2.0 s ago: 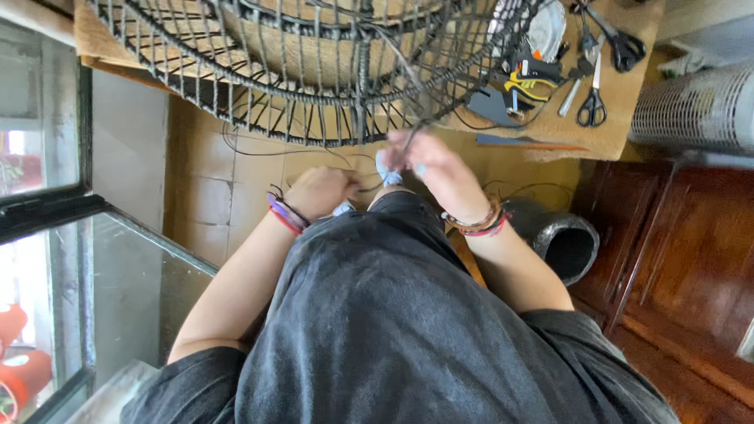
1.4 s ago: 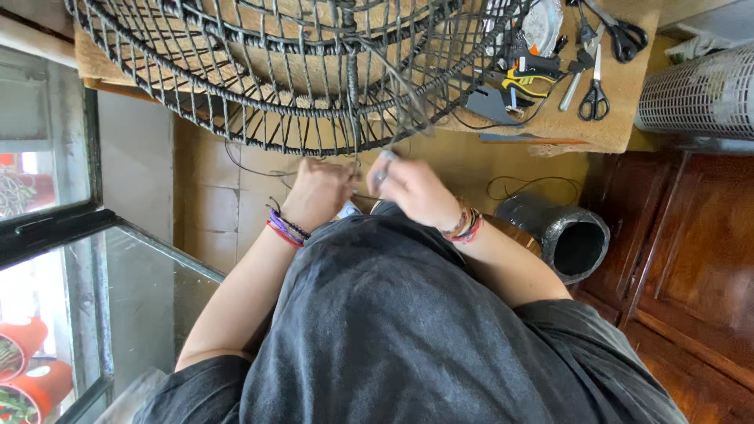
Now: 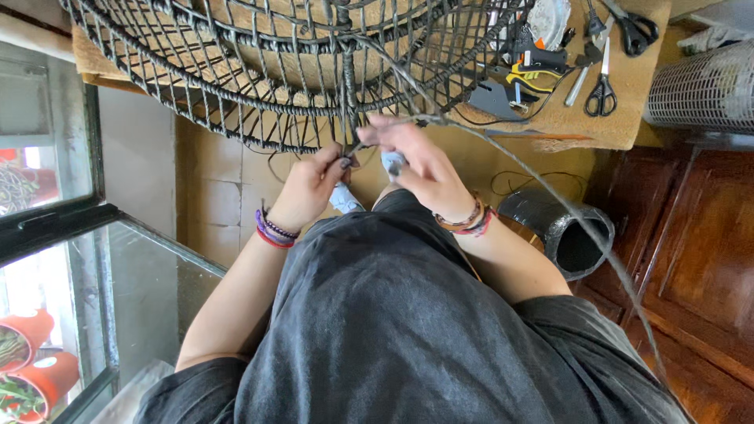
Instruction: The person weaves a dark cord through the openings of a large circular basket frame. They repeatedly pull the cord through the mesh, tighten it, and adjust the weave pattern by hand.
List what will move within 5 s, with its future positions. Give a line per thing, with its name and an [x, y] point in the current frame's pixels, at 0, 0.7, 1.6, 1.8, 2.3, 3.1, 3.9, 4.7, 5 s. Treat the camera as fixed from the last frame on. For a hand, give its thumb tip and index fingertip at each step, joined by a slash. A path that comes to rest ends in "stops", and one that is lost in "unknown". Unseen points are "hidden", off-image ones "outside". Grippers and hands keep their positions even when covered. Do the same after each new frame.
dark weaving cord: [430, 120] [408, 79] [389, 83] [386, 85] [391, 46] [367, 32] [362, 51] [350, 43] [359, 56]
left hand: [346, 163]/[351, 165] [360, 176]/[365, 164] [320, 107]/[338, 99] [329, 108]/[343, 94] [314, 161]/[325, 160] [296, 138]/[304, 171] [328, 124]/[310, 117] [323, 85]/[327, 84] [328, 96]/[327, 83]
right hand: [384, 170]/[372, 135] [383, 162]/[365, 155] [417, 82]/[431, 100] [388, 91]/[409, 91] [378, 77]/[402, 71] [372, 81]/[365, 51] [369, 65]/[387, 64] [348, 44]/[342, 51] [370, 65]/[383, 95]

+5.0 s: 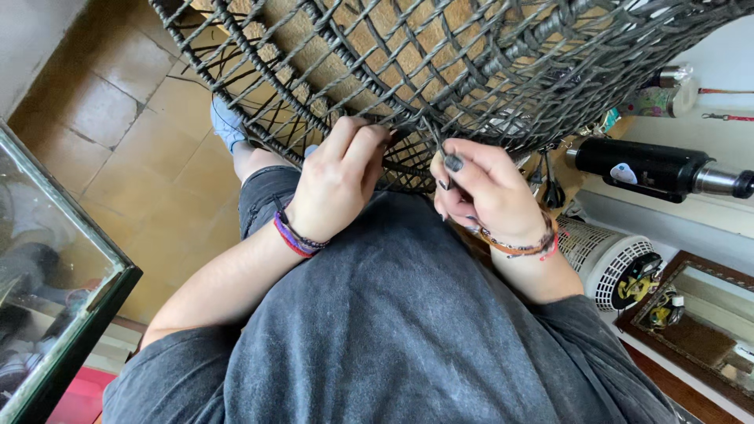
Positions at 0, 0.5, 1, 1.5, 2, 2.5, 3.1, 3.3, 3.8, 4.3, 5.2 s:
dark weaving cord: [436, 139] [440, 135] [447, 133] [418, 153] [435, 139] [441, 132] [435, 129] [442, 134] [440, 128] [433, 128] [432, 123]
left hand: [377, 144]/[386, 134] [371, 149]/[369, 147] [380, 146]/[379, 148] [389, 134]/[392, 138] [373, 148]/[370, 131] [343, 170]/[347, 188] [341, 156]/[321, 177] [338, 159]/[304, 175] [348, 156]/[310, 177] [365, 166]/[373, 133] [389, 178]/[369, 168]
right hand: [448, 160]/[440, 188] [460, 144]/[458, 144] [467, 147]/[457, 144] [428, 185]/[410, 195] [464, 150]/[454, 146] [446, 140]/[454, 139] [443, 138]/[455, 136] [453, 145]/[490, 132] [446, 138]/[476, 130] [444, 138]/[456, 145] [429, 145]/[452, 136]

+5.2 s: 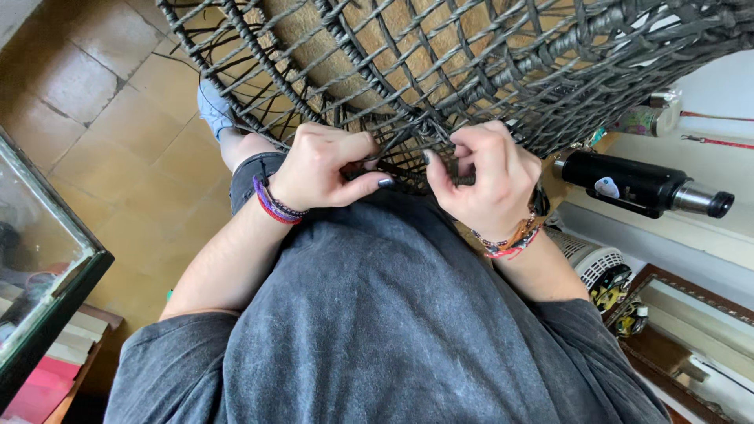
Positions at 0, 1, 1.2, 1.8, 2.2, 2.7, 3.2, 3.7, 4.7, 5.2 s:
dark weaving cord: [436, 127] [436, 122] [433, 124] [435, 123] [425, 123] [431, 132] [423, 124] [377, 128] [424, 152] [412, 158]
left hand: [389, 179]/[368, 168] [362, 141]/[349, 153] [365, 157]/[369, 142] [354, 157]/[395, 120] [344, 155]/[389, 118] [364, 148]/[361, 145] [368, 136]/[356, 141] [288, 148]/[314, 142] [399, 149]/[397, 128] [410, 135]/[409, 124]
right hand: [432, 149]/[456, 141] [451, 135]/[461, 134] [449, 138]/[453, 142] [456, 144]/[455, 138] [427, 173]/[429, 146] [451, 161]/[445, 145] [445, 142]/[433, 130] [451, 139]/[436, 140] [426, 190]/[411, 191] [409, 201]/[389, 201]

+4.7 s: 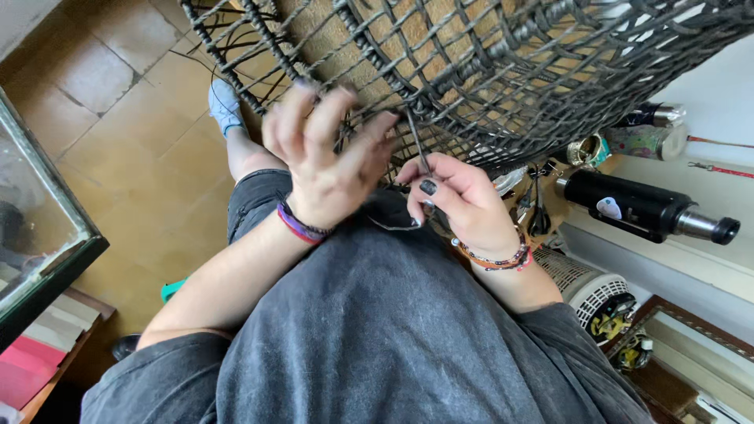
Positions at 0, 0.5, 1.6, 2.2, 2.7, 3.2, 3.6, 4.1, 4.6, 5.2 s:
dark weaving cord: [418, 144] [405, 147] [361, 163] [392, 127] [386, 119] [383, 128] [389, 137] [398, 138] [396, 135] [405, 130]
left hand: [392, 135]/[390, 113] [406, 126]/[405, 116] [379, 165]/[390, 148] [371, 129]/[382, 121] [356, 132]/[372, 113] [370, 139]/[375, 118] [374, 141]/[379, 128] [389, 136]/[374, 135] [378, 147]/[375, 148] [387, 147]/[386, 141]
right hand: [418, 183]/[403, 183] [399, 190]/[380, 191] [355, 211]/[369, 202] [387, 207]/[389, 188] [370, 185]/[405, 123] [397, 170]/[406, 136] [420, 183]/[395, 132] [420, 189]/[410, 133] [429, 153]/[421, 156] [418, 154]/[412, 158]

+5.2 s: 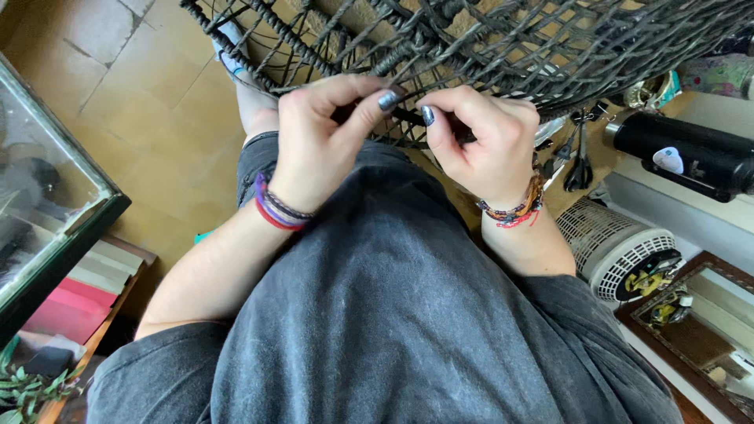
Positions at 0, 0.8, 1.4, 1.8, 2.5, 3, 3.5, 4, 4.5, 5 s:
dark weaving cord: [415, 71] [408, 80] [401, 78] [377, 97] [333, 86] [305, 94] [371, 66] [375, 55] [383, 52] [392, 93]
left hand: [391, 95]/[390, 86] [396, 102]/[393, 99] [378, 88]/[367, 91] [361, 94]/[364, 84] [292, 80]/[295, 93] [238, 72]/[241, 107] [350, 96]/[342, 93] [364, 67]/[344, 76] [366, 57]/[372, 65] [360, 159]/[378, 133]
right hand: [431, 103]/[423, 108] [434, 103]/[429, 103] [436, 99]/[426, 98] [413, 130]/[407, 105] [401, 122]/[384, 93] [399, 120]/[378, 92] [434, 117]/[422, 95] [453, 88]/[430, 29] [468, 103]/[451, 107] [431, 109]/[416, 104]

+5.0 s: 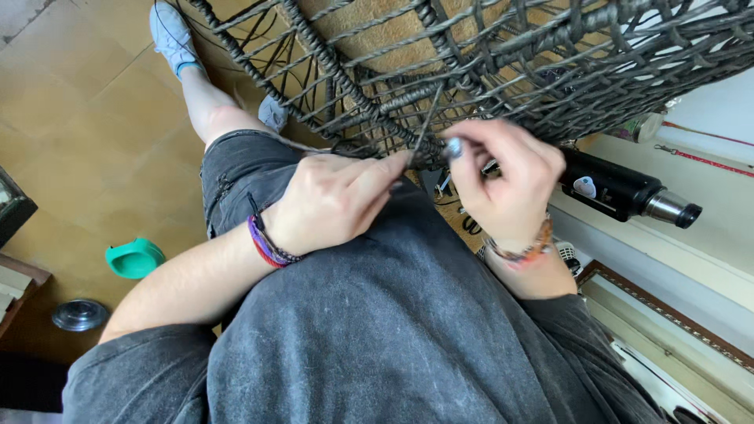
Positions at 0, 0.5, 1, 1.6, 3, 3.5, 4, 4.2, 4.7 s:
dark weaving cord: [426, 120] [451, 111] [476, 125] [477, 144] [386, 267] [393, 263] [464, 250] [431, 237] [454, 83]
left hand: [388, 179]/[407, 155] [372, 141]/[373, 133] [430, 105]/[403, 87] [423, 96]/[416, 69] [423, 164]/[473, 155] [376, 350]/[381, 361] [377, 239]/[423, 237] [438, 63]/[474, 86] [398, 221]/[396, 204]
right hand: [462, 139]/[446, 133] [456, 142]/[426, 129] [491, 154]/[473, 146] [521, 166]/[499, 171] [377, 309]/[363, 304] [401, 331]/[364, 293] [446, 309]/[426, 277] [443, 302]/[431, 280] [458, 122]/[419, 80]

